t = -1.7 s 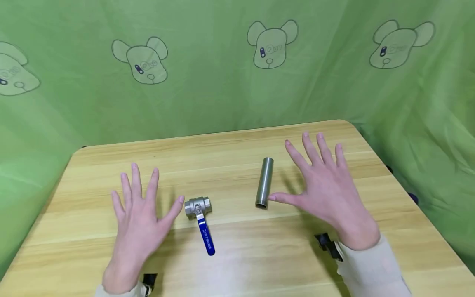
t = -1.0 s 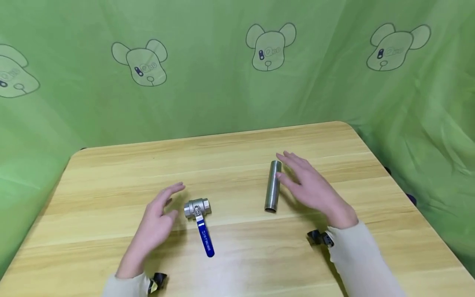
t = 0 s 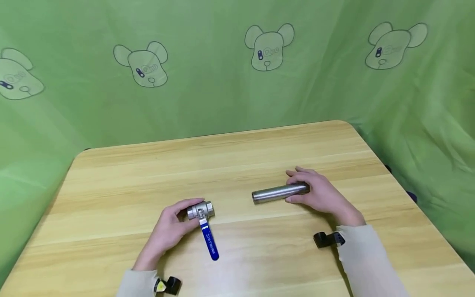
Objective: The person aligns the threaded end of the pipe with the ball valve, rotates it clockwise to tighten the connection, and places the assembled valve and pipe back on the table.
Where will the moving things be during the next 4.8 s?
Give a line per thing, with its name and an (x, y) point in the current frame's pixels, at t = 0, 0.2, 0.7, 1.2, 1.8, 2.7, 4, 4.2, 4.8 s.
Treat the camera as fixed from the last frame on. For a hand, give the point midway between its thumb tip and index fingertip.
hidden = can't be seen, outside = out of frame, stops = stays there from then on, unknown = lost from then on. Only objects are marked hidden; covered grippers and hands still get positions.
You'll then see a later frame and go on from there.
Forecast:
ball valve with blue handle: (203, 219) (203, 219) (202, 219) (198, 210) (200, 203) (208, 199) (211, 200) (211, 201) (206, 199)
threaded steel pipe: (281, 193) (281, 192) (279, 191) (273, 184) (268, 179) (257, 180) (253, 185) (252, 186) (248, 184)
left hand: (214, 209) (213, 210) (214, 210) (212, 201) (211, 196) (216, 191) (220, 190) (220, 191) (215, 191)
right hand: (297, 192) (300, 189) (302, 188) (297, 184) (295, 180) (287, 179) (282, 182) stops

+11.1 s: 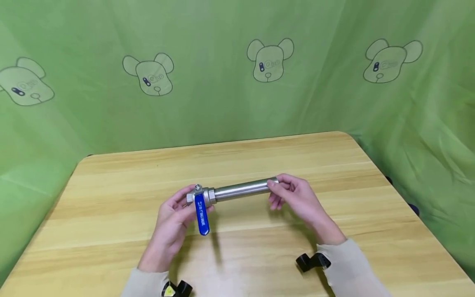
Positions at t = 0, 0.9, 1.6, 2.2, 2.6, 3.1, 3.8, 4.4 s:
ball valve with blue handle: (200, 200) (202, 202) (204, 208) (202, 206) (199, 205) stops
left hand: (212, 193) (216, 196) (222, 202) (218, 198) (215, 196) (215, 196) (217, 197) (213, 195)
right hand: (278, 185) (279, 183) (280, 185) (279, 184) (276, 187) (274, 188) (272, 193) (271, 191)

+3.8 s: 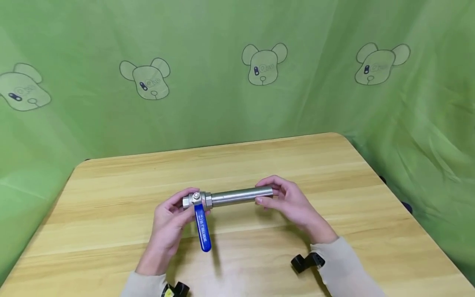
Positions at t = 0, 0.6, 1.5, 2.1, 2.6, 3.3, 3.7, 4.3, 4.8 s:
left hand: (214, 198) (210, 196) (208, 195) (207, 195) (204, 194) (208, 196) (206, 195) (209, 198) (209, 200)

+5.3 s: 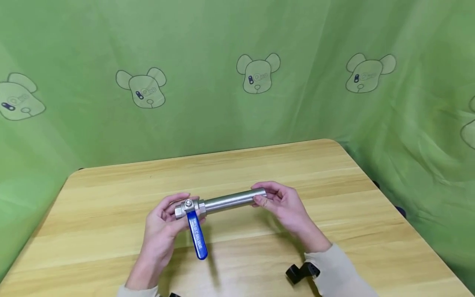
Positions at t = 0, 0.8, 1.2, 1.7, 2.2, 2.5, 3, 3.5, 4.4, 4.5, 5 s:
left hand: (207, 205) (212, 210) (211, 210) (211, 212) (213, 213) (213, 214) (209, 211) stops
right hand: (265, 193) (268, 192) (268, 197) (267, 199) (267, 202) (268, 203) (267, 199) (268, 198) (268, 200) (268, 200) (269, 195)

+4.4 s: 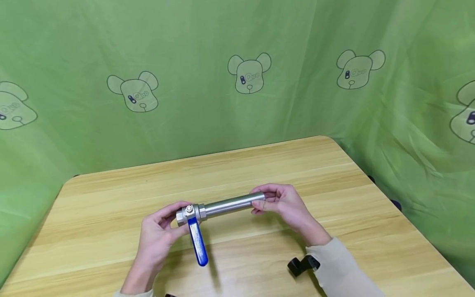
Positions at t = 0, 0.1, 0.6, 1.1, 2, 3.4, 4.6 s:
ball valve with blue handle: (191, 219) (192, 219) (190, 218) (192, 220) (191, 218) (199, 227) (198, 227)
threaded steel pipe: (235, 204) (235, 204) (234, 199) (234, 200) (231, 201) (235, 212) (234, 214)
right hand: (263, 199) (263, 198) (264, 194) (263, 193) (261, 197) (261, 206) (263, 209)

